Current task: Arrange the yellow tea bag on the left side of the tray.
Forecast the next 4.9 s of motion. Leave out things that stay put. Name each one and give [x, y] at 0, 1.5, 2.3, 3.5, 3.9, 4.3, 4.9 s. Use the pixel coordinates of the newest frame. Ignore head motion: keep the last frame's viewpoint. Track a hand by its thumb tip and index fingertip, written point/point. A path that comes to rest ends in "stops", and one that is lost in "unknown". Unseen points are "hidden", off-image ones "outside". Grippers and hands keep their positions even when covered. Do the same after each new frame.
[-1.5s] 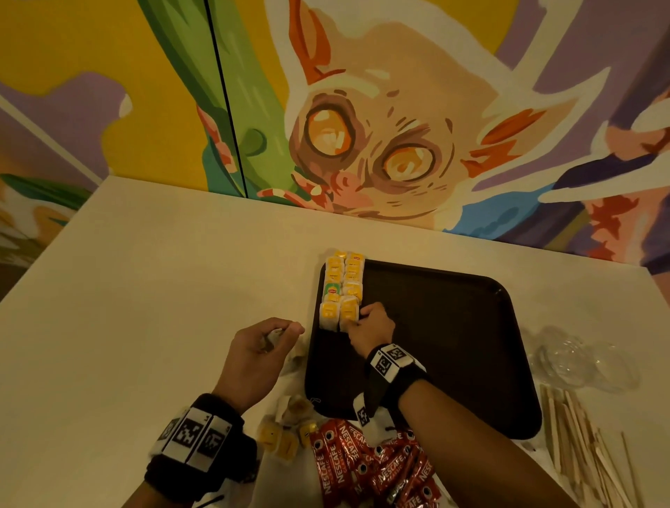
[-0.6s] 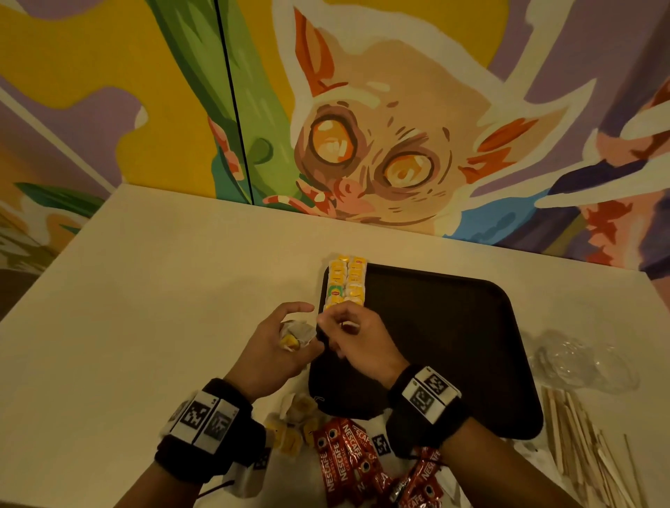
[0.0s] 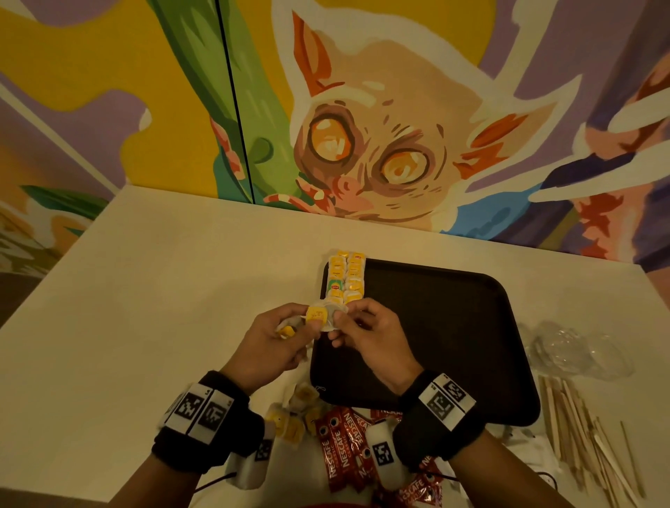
yellow tea bag: [323, 315] [330, 310] [346, 326] [340, 320] [329, 317] stops
yellow tea bag: [287, 331] [291, 315] [300, 324] [275, 327] [264, 333] [269, 333] [286, 333]
left hand: [317, 321]/[320, 318] [318, 308]/[318, 310] [337, 322]/[343, 317] [301, 320]/[306, 322] [292, 325]/[296, 327] [296, 325]/[300, 326] [315, 343]/[309, 297]
right hand: [336, 314]/[338, 311] [350, 315]/[346, 311] [347, 310]/[339, 307] [340, 318]/[339, 322] [331, 318]/[332, 322] [337, 323]/[342, 318] [332, 307]/[336, 306]

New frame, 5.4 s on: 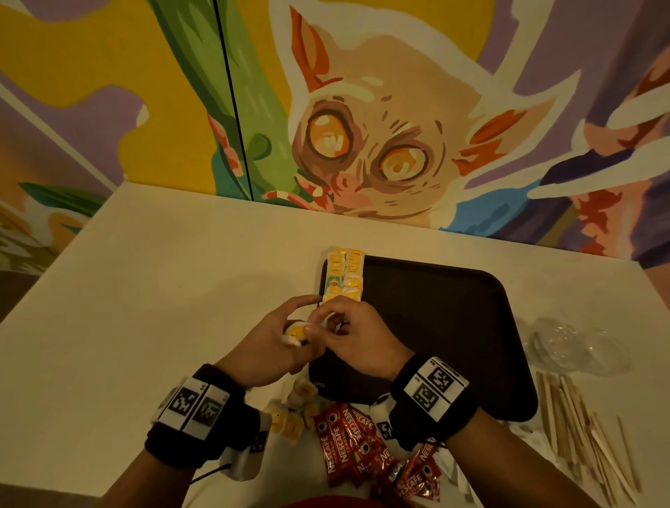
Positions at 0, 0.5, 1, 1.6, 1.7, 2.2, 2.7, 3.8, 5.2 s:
yellow tea bag: [298, 332] [315, 310] [317, 327] [327, 337] [330, 339] [329, 318] [341, 320] [351, 315] hidden
yellow tea bag: hidden hidden hidden hidden hidden hidden hidden [274, 348] [316, 320]
left hand: [324, 345]/[326, 298] [314, 308]/[314, 317] [325, 325]/[325, 324] [331, 337]/[327, 333] [332, 337]/[331, 332] [325, 310]/[324, 307] [312, 315]/[312, 318] [258, 293]/[299, 313] [312, 318]/[323, 316]
right hand: [307, 328]/[307, 326] [327, 316]/[330, 314] [321, 325]/[321, 315] [330, 306]/[333, 297] [333, 305]/[336, 294] [334, 320]/[323, 310] [341, 321]/[337, 317] [351, 306]/[362, 299] [326, 312]/[328, 310]

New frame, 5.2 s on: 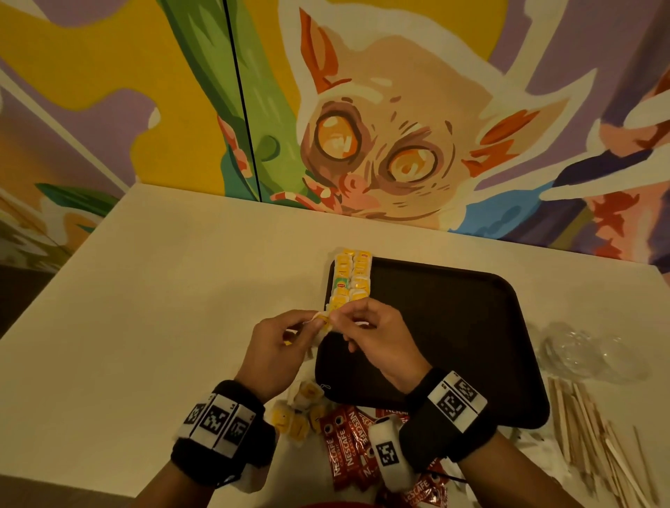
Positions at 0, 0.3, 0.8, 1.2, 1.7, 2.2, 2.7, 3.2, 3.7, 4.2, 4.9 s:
yellow tea bag: [322, 322] [326, 319] [333, 333] [336, 328] stops
bunch of yellow tea bags: [299, 412] [299, 412] [299, 412] [299, 412] [299, 412] [287, 419] [282, 409] [258, 388] [262, 367] [279, 362] [247, 348]
left hand: [319, 320]/[330, 318] [321, 319]/[327, 312] [306, 326]/[311, 322] [273, 343]/[278, 343] [260, 358]/[262, 355] [252, 390]/[254, 376] [240, 390]/[242, 387] [255, 345]/[286, 361] [264, 331]/[275, 344] [286, 332]/[291, 335] [257, 318]/[263, 331]
right hand: [333, 314]/[335, 312] [334, 324]/[334, 322] [331, 338]/[331, 336] [334, 334]/[339, 332] [340, 331]/[347, 325] [279, 453]/[280, 393] [274, 420]/[271, 404] [253, 405]/[243, 380] [266, 366]/[267, 342] [284, 353]/[284, 350] [302, 327]/[306, 329]

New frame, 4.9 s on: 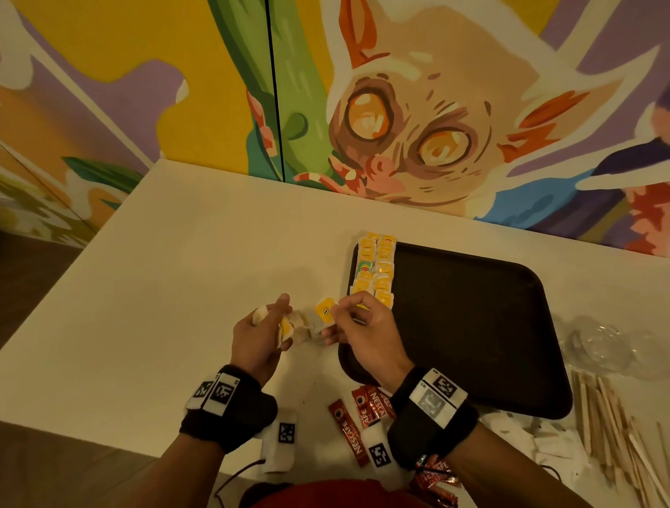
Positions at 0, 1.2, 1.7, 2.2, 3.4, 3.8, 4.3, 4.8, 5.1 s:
bunch of yellow tea bags: [276, 325] [306, 318] [302, 315] [316, 316] [322, 312] [308, 322] [306, 321] [312, 319] [307, 309]
yellow tea bag: [322, 313] [345, 327] [347, 322] [352, 321] [361, 304] [379, 311] [381, 314] [382, 311] [386, 307]
left hand: [286, 297]/[292, 310] [341, 324]/[346, 313] [339, 320]/[342, 310] [350, 320]/[349, 314] [351, 297]/[352, 294] [323, 292]/[324, 305] [321, 292]/[320, 308] [325, 293]/[327, 307] [331, 292]/[333, 308]
right hand: [332, 307]/[336, 309] [350, 335]/[342, 312] [354, 326]/[350, 320] [359, 323]/[356, 318] [360, 317]/[352, 318] [380, 313]/[377, 313] [384, 317]/[387, 320] [378, 304]/[385, 301] [327, 328]/[326, 330]

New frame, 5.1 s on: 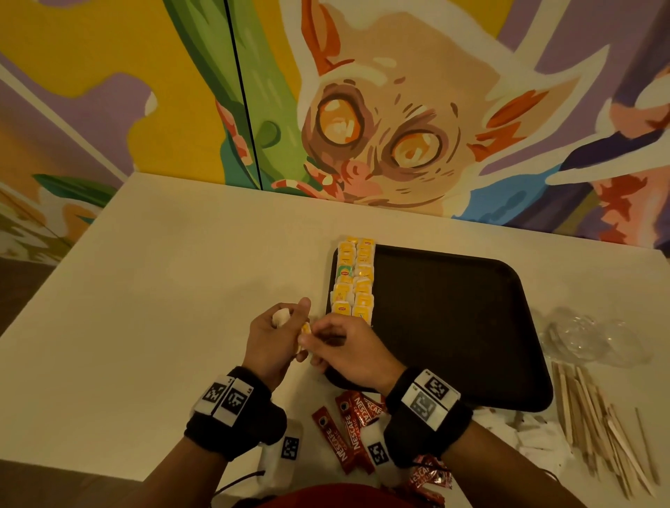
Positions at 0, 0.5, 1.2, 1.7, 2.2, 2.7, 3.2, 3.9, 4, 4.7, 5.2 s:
bunch of yellow tea bags: [283, 318] [262, 323] [280, 322] [292, 329] [281, 316] [280, 322] [271, 326] [285, 312] [288, 312] [296, 325] [301, 324]
yellow tea bag: [306, 331] [295, 341] [315, 334] [323, 339] [326, 323] [337, 322] [341, 329] hidden hidden hidden hidden
yellow tea bag: hidden hidden hidden hidden hidden hidden hidden [307, 336] [310, 330] [331, 328] [336, 331]
left hand: [307, 300]/[310, 316] [283, 300]/[287, 322] [317, 320]/[318, 320] [322, 331]/[326, 328] [318, 308]/[321, 304] [310, 307]/[308, 308] [303, 313]/[298, 317] [300, 291]/[314, 309] [303, 291]/[317, 309] [331, 330]/[334, 322] [333, 324]/[336, 321]
right hand: [302, 336]/[302, 338] [305, 342]/[302, 341] [326, 330]/[321, 326] [332, 318]/[326, 318] [332, 318]/[324, 310] [336, 323]/[335, 335] [348, 337]/[347, 332] [311, 328]/[313, 328] [308, 335]/[311, 329] [336, 338]/[330, 327] [341, 337]/[346, 335]

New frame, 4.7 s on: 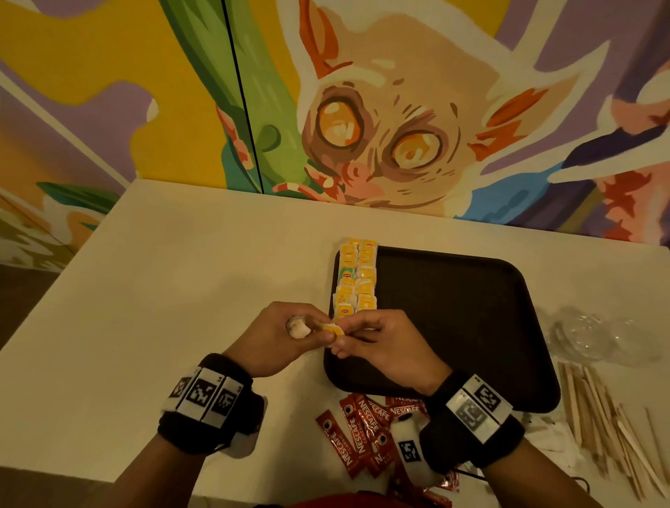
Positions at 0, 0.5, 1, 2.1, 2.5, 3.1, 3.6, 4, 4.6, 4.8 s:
bunch of yellow tea bags: [298, 328] [303, 327] [308, 330] [297, 323] [320, 339] [326, 341] [317, 341] [313, 318] [311, 321] [311, 323]
yellow tea bag: [333, 330] [338, 333] [346, 339] [368, 338] [364, 333] [366, 334] [368, 336] [371, 338] hidden hidden
yellow tea bag: hidden hidden hidden hidden hidden [342, 334] [341, 331] [346, 321] stops
left hand: [333, 332]/[336, 324] [335, 326]/[339, 324] [342, 333]/[347, 329] [323, 307]/[327, 311] [327, 313]/[338, 319] [333, 315]/[347, 308] [315, 323]/[336, 317] [347, 314]/[347, 326] [342, 320]/[346, 315] [341, 323]/[344, 317]
right hand: [338, 340]/[333, 330] [344, 340]/[348, 337] [359, 314]/[354, 306] [373, 336]/[374, 344] [368, 339]/[372, 336] [336, 338]/[341, 329] [350, 327]/[348, 322] [356, 329]/[352, 323] [350, 326]/[345, 311] [349, 327]/[348, 319]

